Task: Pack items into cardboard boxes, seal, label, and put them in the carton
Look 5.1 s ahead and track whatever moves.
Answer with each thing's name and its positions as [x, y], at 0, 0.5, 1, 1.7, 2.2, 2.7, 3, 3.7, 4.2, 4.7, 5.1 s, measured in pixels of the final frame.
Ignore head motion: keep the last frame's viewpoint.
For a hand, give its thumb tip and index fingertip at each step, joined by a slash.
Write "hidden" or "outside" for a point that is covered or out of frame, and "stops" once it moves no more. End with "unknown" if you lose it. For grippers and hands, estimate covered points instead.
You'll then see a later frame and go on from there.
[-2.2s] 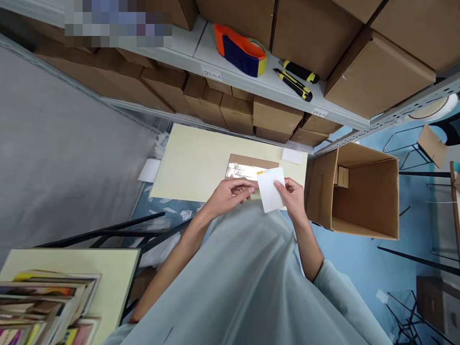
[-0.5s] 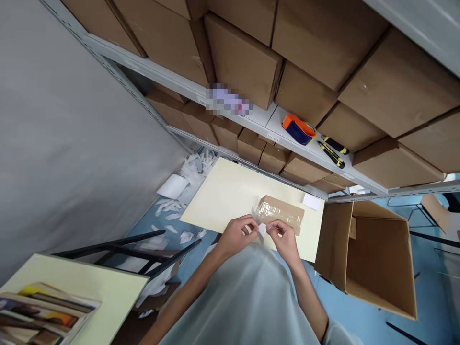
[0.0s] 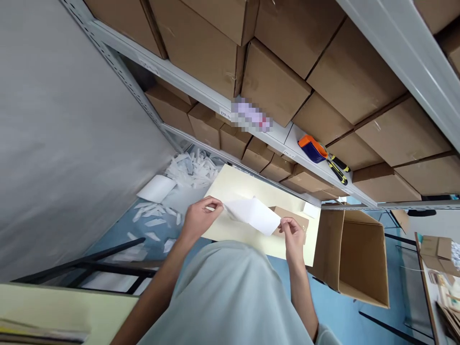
white shipping label with yellow mark: [257, 215] [262, 229] [268, 219] [294, 218] [307, 234] [309, 235] [308, 234] [318, 217] [321, 226] [312, 235] [306, 244]
white label backing paper: [228, 209] [156, 171] [165, 145] hidden hidden hidden hidden hidden hidden hidden hidden
left hand: [220, 206]/[221, 209] [165, 163]/[163, 166] [197, 152]/[196, 152] [296, 225]/[285, 226] [309, 240]/[300, 242] stops
right hand: [283, 218]/[280, 224] [272, 230]/[269, 237] [282, 228]/[278, 234] [286, 244]/[280, 244] [312, 234]/[309, 235] [313, 236]/[310, 237] [312, 237]/[309, 238] [322, 223]/[321, 223] [324, 230]/[321, 230] [317, 238]/[315, 240] [312, 247]/[312, 252]

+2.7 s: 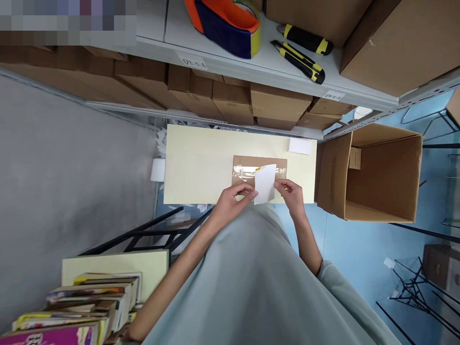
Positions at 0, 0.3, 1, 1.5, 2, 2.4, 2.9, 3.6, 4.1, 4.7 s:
white shipping label with yellow mark: [264, 184] [263, 182] [291, 155] [293, 167] [284, 179] [280, 190] [263, 188] [249, 181] [252, 178] [251, 178]
small taped cardboard box: [259, 169] [259, 169] [260, 174] [254, 165] [250, 171] [249, 177] stops
right hand: [274, 183]/[275, 184] [273, 185]/[273, 186] [297, 161]/[297, 162] [295, 171]/[294, 172] [290, 182]/[290, 184] [286, 193]/[290, 197] [272, 192]/[274, 196] [258, 183]/[259, 186] [261, 180]/[260, 183] [262, 179]/[261, 183]

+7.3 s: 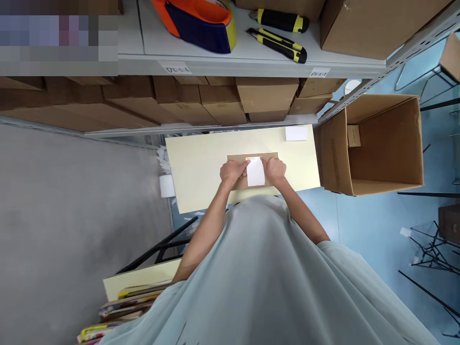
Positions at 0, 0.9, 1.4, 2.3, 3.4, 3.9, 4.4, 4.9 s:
white shipping label with yellow mark: [255, 172] [255, 172] [303, 171] [395, 168] [366, 158] [361, 158] hidden hidden
small taped cardboard box: [253, 171] [254, 172] [265, 191] [361, 177] [345, 172] [339, 173] [344, 157] [345, 154]
left hand: [249, 162]/[245, 173] [235, 187]/[229, 181] [244, 192]/[241, 181] [387, 182]/[378, 167] [367, 170]/[361, 168] [360, 168]/[355, 167] [358, 156]/[353, 155] [356, 166]/[348, 165]
right hand: [261, 158]/[266, 167] [277, 184]/[279, 178] [294, 199]/[296, 188] [403, 195]/[397, 191] [374, 164]/[374, 163] [368, 163]/[367, 164] [370, 150]/[373, 152] [361, 164]/[358, 163]

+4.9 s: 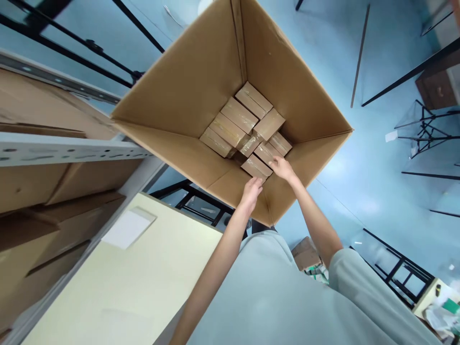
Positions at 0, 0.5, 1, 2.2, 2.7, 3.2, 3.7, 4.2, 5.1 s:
left hand: [262, 178]/[258, 174] [165, 285]/[178, 267] outside outside outside outside outside outside outside
right hand: [270, 162]/[270, 157] [224, 234]/[222, 220] outside outside/[65, 337] [98, 341]/[82, 322] [101, 338]/[84, 322] [98, 341]/[75, 330] unknown

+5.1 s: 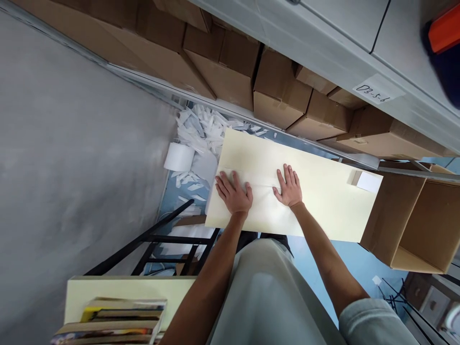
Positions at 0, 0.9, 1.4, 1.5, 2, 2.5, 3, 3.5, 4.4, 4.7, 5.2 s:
left hand: [248, 183]/[234, 172] [248, 183]/[233, 173] [249, 184]/[233, 173] [249, 183]/[234, 172] [249, 183]/[234, 172] [250, 183]/[234, 172] [250, 182]/[236, 169] [208, 218]/[184, 200] outside outside outside

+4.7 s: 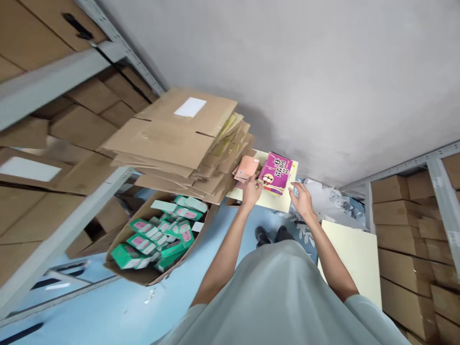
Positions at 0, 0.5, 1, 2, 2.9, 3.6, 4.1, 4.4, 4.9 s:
purple book with cartoon cover: [275, 172] [276, 171] [277, 174] [262, 186] [275, 221] [275, 231] [272, 235] stops
left hand: [259, 182]/[257, 174] [260, 179]/[261, 172] [265, 175]/[264, 173] [255, 199]/[252, 201] [287, 253]/[276, 244] [285, 263]/[276, 255] [283, 262]/[270, 256] [284, 268]/[273, 262] [285, 266]/[274, 261]

